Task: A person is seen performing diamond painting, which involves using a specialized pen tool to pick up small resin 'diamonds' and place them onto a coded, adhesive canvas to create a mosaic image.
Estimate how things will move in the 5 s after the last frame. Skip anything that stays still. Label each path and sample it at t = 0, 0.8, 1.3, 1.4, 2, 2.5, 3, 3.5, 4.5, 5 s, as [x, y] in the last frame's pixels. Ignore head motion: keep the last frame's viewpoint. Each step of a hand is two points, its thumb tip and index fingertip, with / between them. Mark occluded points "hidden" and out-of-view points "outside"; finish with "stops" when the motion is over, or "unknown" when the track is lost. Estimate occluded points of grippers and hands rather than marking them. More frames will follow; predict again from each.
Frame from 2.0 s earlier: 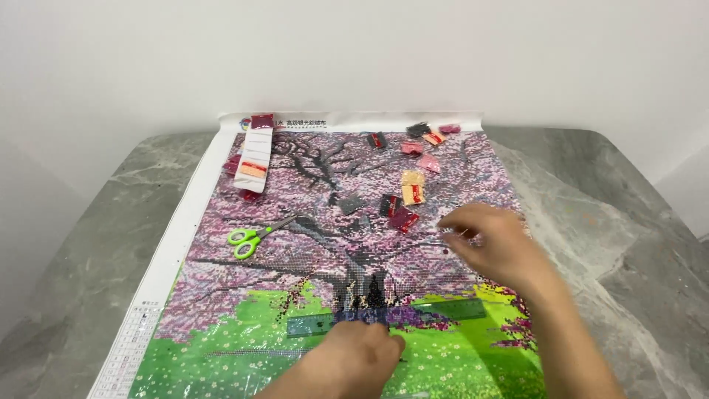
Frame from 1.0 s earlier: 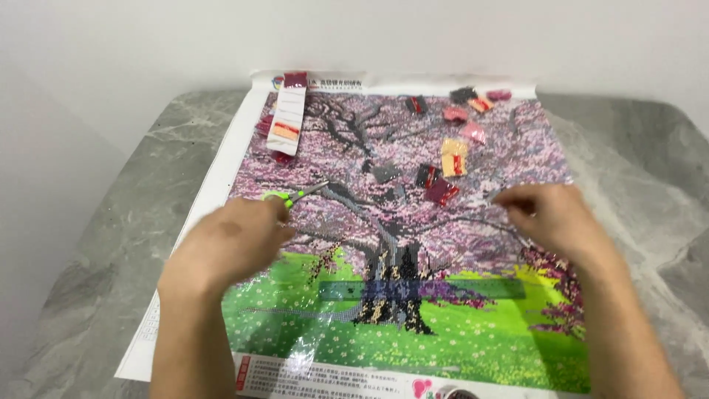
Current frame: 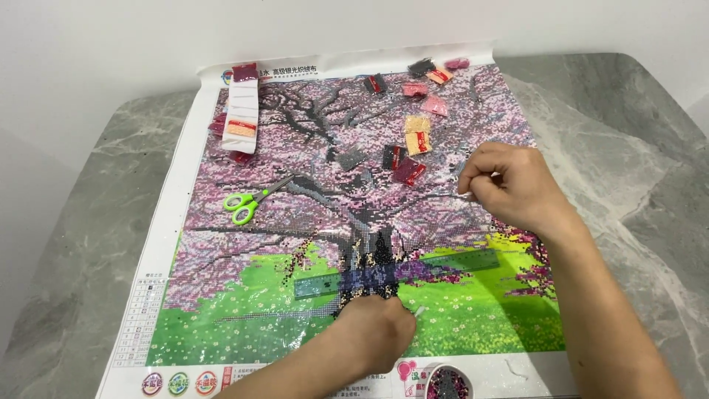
translucent white diamond pen: [418, 313] hidden hidden hidden [313, 309] [310, 272] [319, 278] [307, 287] [317, 226] [310, 245]
left hand: [381, 336]/[382, 344] [380, 298]/[397, 294] unknown
right hand: [483, 180]/[461, 192] [435, 241]/[451, 234] [449, 245]/[436, 238] [458, 242]/[445, 230] [427, 269]/[435, 255] [417, 268]/[450, 246] [420, 265]/[450, 245] [416, 269]/[447, 249] [424, 274]/[452, 256] [425, 285]/[457, 264]

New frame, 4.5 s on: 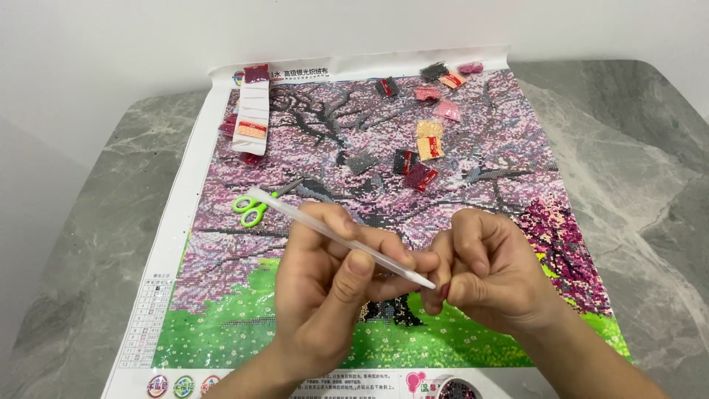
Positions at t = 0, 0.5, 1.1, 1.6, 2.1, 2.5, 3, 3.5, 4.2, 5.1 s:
translucent white diamond pen: [341, 237] [336, 259] [338, 262] [344, 263] [352, 251] [356, 260] [320, 344] [331, 364] [408, 352] [421, 356]
white duck-shaped spoon of diamonds: [456, 390] [456, 390] [456, 390] [456, 390] [456, 390] [456, 390] [456, 390] [456, 390] [457, 366] [450, 346]
small dark red wax piece: [444, 292] [447, 299] [448, 297] [446, 294] [449, 297] [451, 263] [451, 240] [452, 227] stops
left hand: [363, 259]/[351, 242] [369, 282]/[355, 267] [369, 286]/[355, 266] [380, 288]/[368, 271] [370, 267]/[355, 252] [378, 278]/[360, 261] [349, 358]/[340, 344] [360, 372]/[352, 365] [441, 362]/[433, 354] [450, 354]/[437, 359]
right hand: [450, 289]/[478, 271] [453, 303]/[485, 280] [454, 299]/[487, 279] [451, 293]/[485, 275] [460, 296]/[485, 274] [454, 261]/[484, 257] [458, 218]/[446, 223] outside/[437, 342] [454, 395]/[440, 356] [440, 392]/[452, 332]

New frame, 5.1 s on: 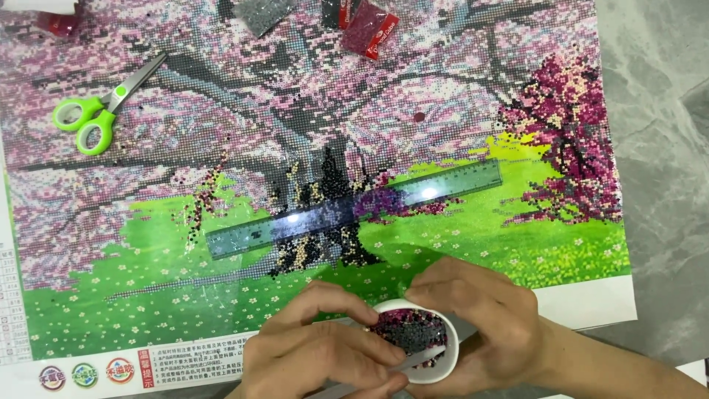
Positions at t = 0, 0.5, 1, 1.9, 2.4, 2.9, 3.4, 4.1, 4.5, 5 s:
translucent white diamond pen: [363, 382] [358, 377] [349, 373] [346, 371] [347, 364] [349, 362] [346, 358] [13, 291] [116, 231] [207, 207]
white duck-shaped spoon of diamonds: [411, 339] [405, 338] [403, 334] [402, 332] [403, 330] [402, 330] [401, 327] [364, 317] [353, 310] [357, 309]
left hand: [410, 373]/[389, 381] [401, 372]/[377, 376] [401, 361]/[381, 367] [396, 364]/[376, 371] [396, 357]/[382, 356] [396, 359]/[382, 356] [396, 359]/[375, 354] [68, 293]/[58, 280] [172, 231]/[163, 224] [237, 202]/[241, 197]
right hand: [397, 383]/[416, 297] [395, 385]/[411, 298] [394, 376]/[410, 295] [392, 374]/[408, 291] [390, 372]/[407, 292] [390, 370]/[407, 289] [389, 363]/[404, 285] [361, 350]/[361, 279] [357, 337]/[352, 270] [360, 330]/[351, 268]

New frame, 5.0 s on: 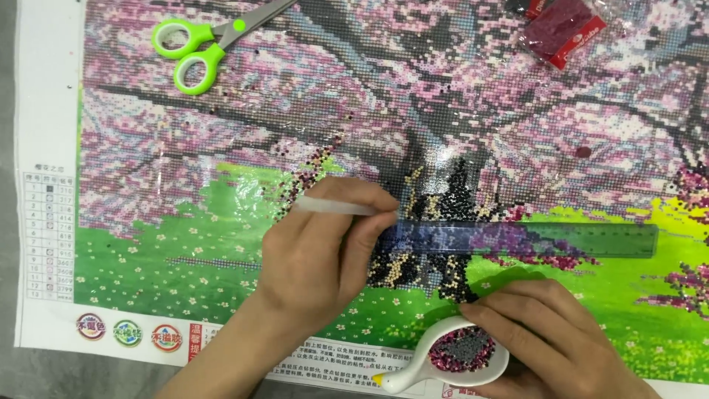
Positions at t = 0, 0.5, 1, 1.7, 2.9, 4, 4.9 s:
translucent white diamond pen: [346, 208] [353, 212] [345, 202] [321, 217] [283, 172] [272, 175] [332, 251]
left hand: [388, 213]/[388, 206] [388, 209]/[390, 205] [384, 203]/[383, 202] [357, 258]/[359, 237] [314, 191]/[313, 185] [319, 198]/[315, 196] [385, 287]/[383, 277]

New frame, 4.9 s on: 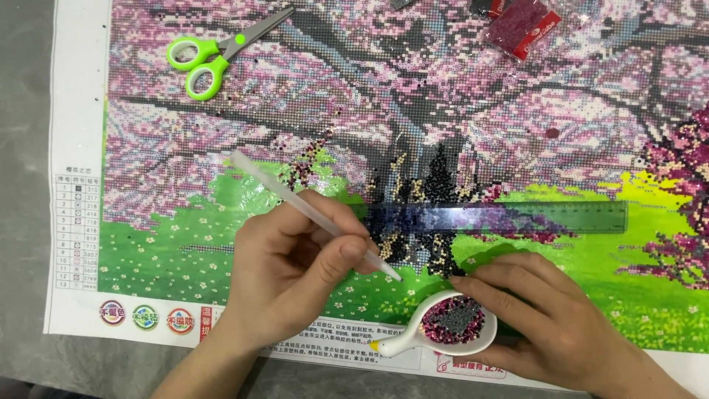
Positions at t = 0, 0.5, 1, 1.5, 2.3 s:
translucent white diamond pen: [316, 216] [353, 236] [364, 235] [389, 250] [399, 256]
left hand: [361, 244]/[362, 239] [394, 255]/[381, 244] [400, 247]/[385, 238] [418, 264]/[407, 249] [421, 267]/[413, 258]

